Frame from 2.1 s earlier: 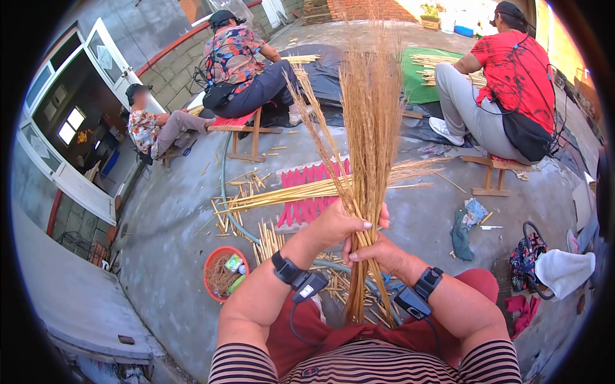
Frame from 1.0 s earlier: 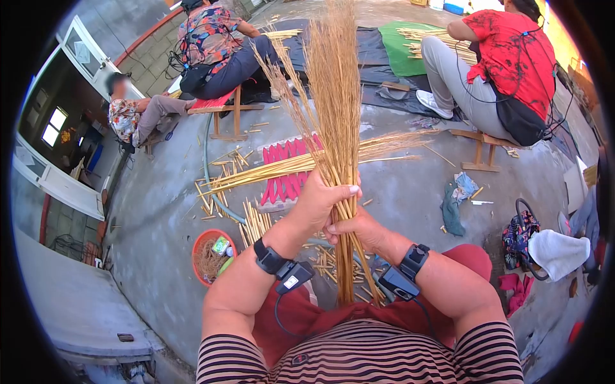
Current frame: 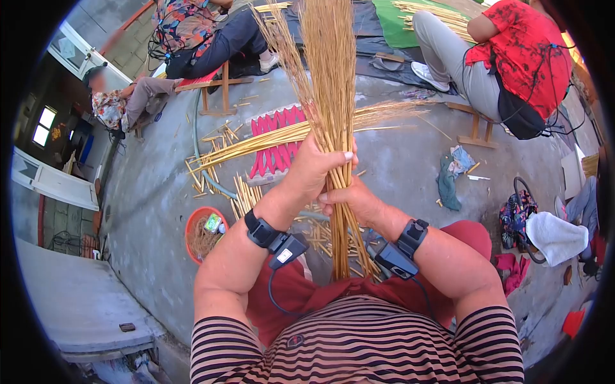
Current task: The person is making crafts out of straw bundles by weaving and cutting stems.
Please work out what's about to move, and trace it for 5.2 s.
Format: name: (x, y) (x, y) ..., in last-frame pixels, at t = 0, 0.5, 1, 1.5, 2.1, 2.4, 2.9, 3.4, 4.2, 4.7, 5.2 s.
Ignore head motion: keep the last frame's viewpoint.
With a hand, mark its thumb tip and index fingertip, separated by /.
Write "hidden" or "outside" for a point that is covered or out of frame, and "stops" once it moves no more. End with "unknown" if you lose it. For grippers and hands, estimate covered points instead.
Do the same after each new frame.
bundle of tasseled straw: (334, 134) (339, 141) (375, 135) (432, 131) (438, 123) (455, 109) (437, 105) (397, 115) (359, 135) (355, 136) (353, 138)
thin pair of tasseled stalks: hidden hidden hidden (309, 137) (321, 147) (323, 99) (388, 133) (370, 130) (338, 131) (331, 132) (330, 134)
left hand: (352, 155)/(350, 137) (352, 151)/(345, 127) (346, 118)/(336, 87) (293, 144)/(298, 141) (292, 149)/(294, 147) (295, 139)/(299, 137) (358, 176)/(362, 175) (360, 155)/(367, 163) (345, 121)/(339, 121) (331, 121)/(339, 116) (322, 119)/(327, 126)
right hand: (322, 198)/(321, 191) (325, 183)/(336, 157) (352, 159)/(355, 155) (413, 119)/(416, 121) (418, 114)/(420, 115) (428, 110)/(430, 111) (414, 101)/(415, 100) (380, 115)/(376, 109) (341, 158)/(341, 148) (339, 160)/(336, 148) (337, 161)/(335, 154)

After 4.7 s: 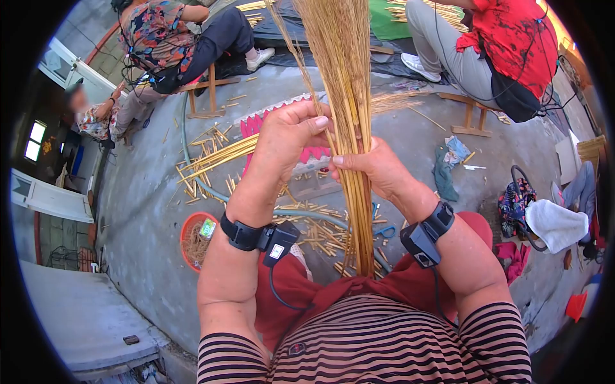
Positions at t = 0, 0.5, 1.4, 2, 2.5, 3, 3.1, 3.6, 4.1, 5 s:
bundle of tasseled straw: (352, 132) (349, 135) (338, 138) (404, 117) (417, 119) (438, 115) (440, 115) (431, 121) (426, 114) (418, 120)
few tasseled straw stalks: hidden hidden hidden hidden (306, 137) (309, 144) (309, 145) (311, 131) (349, 108) hidden
left hand: (325, 118)/(333, 112) (314, 117)/(321, 124) (286, 112)/(289, 119) (281, 148)/(282, 141) (294, 146)/(296, 144) (298, 145)/(299, 142) (297, 147)/(298, 145) (307, 139)/(307, 139) (350, 116)/(357, 122) (391, 193)/(386, 166)
right hand: (335, 159)/(331, 147) (333, 161)/(330, 152) (325, 167)/(326, 161) (379, 120)/(382, 121) (393, 117)/(394, 117) (418, 113)/(417, 115) (417, 114)/(417, 116) (408, 119)/(408, 119) (399, 118)/(400, 115) (415, 98)/(410, 96)

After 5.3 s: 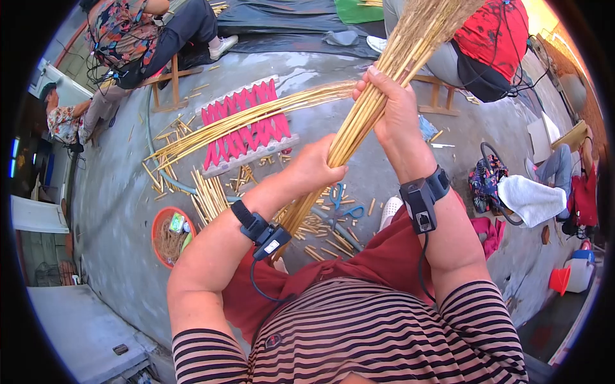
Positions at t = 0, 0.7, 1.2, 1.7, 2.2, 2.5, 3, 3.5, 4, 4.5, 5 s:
bundle of tasseled straw: (373, 98) (398, 84) (403, 86) (361, 57) (245, 82) (209, 85) (212, 85) (230, 90) (193, 106) (218, 104) (188, 108)
left hand: (347, 170)/(343, 148) (347, 148)/(344, 114) (351, 175)/(344, 164) (344, 132)/(306, 57) (272, 65)/(262, 67) (206, 53)/(199, 60) (192, 65)/(211, 29) (226, 69)/(241, 64) (191, 85)/(184, 82) (226, 85)/(222, 83) (181, 84)/(181, 92)
right hand: (374, 69)/(374, 70) (385, 71)/(391, 69) (398, 61)/(398, 53) (337, 97)/(341, 87) (286, 124)/(291, 89) (284, 131)/(288, 104) (280, 157)/(281, 149) (275, 182)/(273, 174) (285, 167)/(289, 139) (304, 121)/(304, 111) (286, 173)/(288, 145)

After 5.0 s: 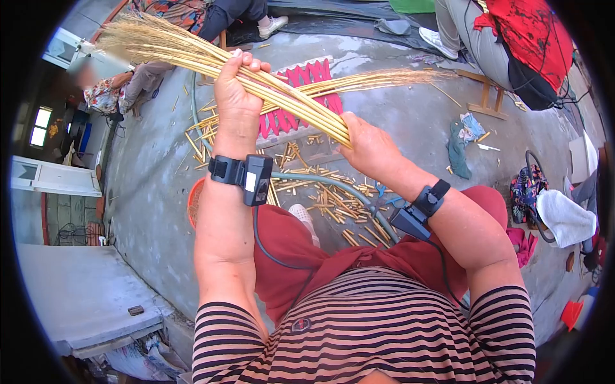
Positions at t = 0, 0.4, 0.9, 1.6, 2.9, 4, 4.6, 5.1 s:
bundle of tasseled straw: (245, 75) (251, 79) (368, 92) (441, 81) (321, 99) (311, 95) (304, 88) (304, 88)
left hand: (238, 51)/(238, 58) (244, 53)/(240, 56) (383, 90)/(378, 81) (383, 108)/(392, 109) (297, 112)/(290, 94) (294, 104)/(293, 90) (229, 135)/(224, 126) (237, 258)/(233, 255)
right hand: (340, 151)/(345, 122) (323, 166)/(329, 135) (347, 91)/(359, 70) (457, 46)/(452, 48) (354, 163)/(344, 159) (336, 204)/(334, 198) (347, 212)/(344, 201) (371, 200)/(367, 188)

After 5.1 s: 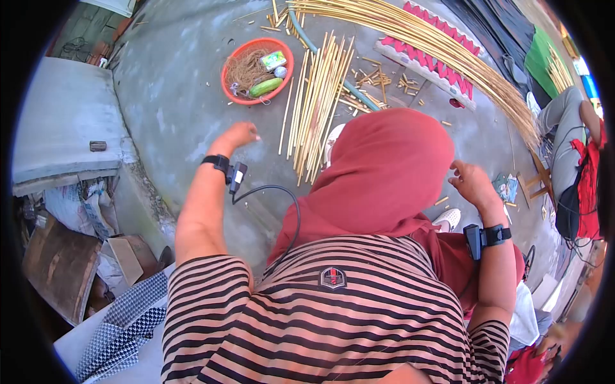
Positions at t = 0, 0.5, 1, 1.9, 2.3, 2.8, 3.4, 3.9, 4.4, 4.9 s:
bunch of trimmed straw stems: (317, 108) (314, 100) (323, 83) (305, 92) (307, 95) (307, 100) (263, 137) (500, 72) (463, 74) (444, 69)
left hand: (259, 139)/(255, 132) (316, 126)/(285, 111) (339, 109)/(308, 88) (304, 107)/(292, 89) (305, 106)/(299, 95) (306, 116)/(297, 103) (261, 157)/(262, 137) (465, 54)/(485, 56) (441, 74)/(449, 45) (469, 79)/(480, 60)
right hand: (451, 182)/(453, 169) (412, 206)/(414, 198) (416, 202)/(416, 196) (422, 209)/(419, 210) (422, 211)/(420, 214) (420, 193)/(417, 191) (405, 196)/(405, 187) (408, 199)/(409, 189) (423, 198)/(420, 190) (414, 202)/(410, 192)

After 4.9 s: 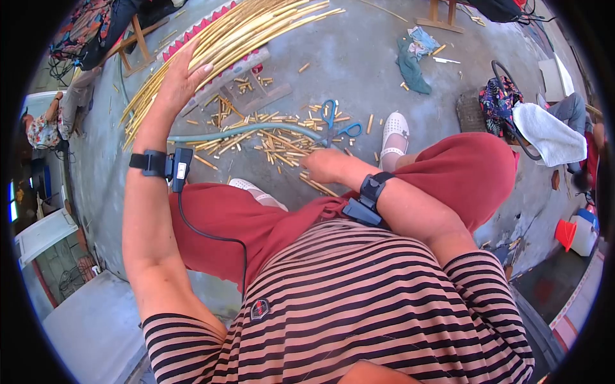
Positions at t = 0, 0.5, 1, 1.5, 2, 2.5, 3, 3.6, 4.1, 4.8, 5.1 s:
single thick straw stem: hidden hidden hidden hidden hidden hidden hidden hidden (209, 49) (209, 10) (207, 16)
left hand: (209, 66)/(200, 40) (149, 143)/(146, 125) (119, 164)/(112, 150) (115, 173)/(111, 159) (96, 186)/(89, 172) (100, 264)/(95, 252) (97, 217)/(96, 203) (160, 92)/(158, 85) (194, 61)/(195, 59) (187, 66)/(196, 62) (199, 75)/(205, 65)
right hand: (315, 175)/(308, 168) (310, 129)/(308, 116) (289, 145)/(289, 131) (235, 159)/(232, 143) (189, 208)/(166, 186) (301, 224)/(277, 200) (236, 249)/(216, 224) (239, 114)/(240, 108) (233, 107)/(231, 102) outside outside

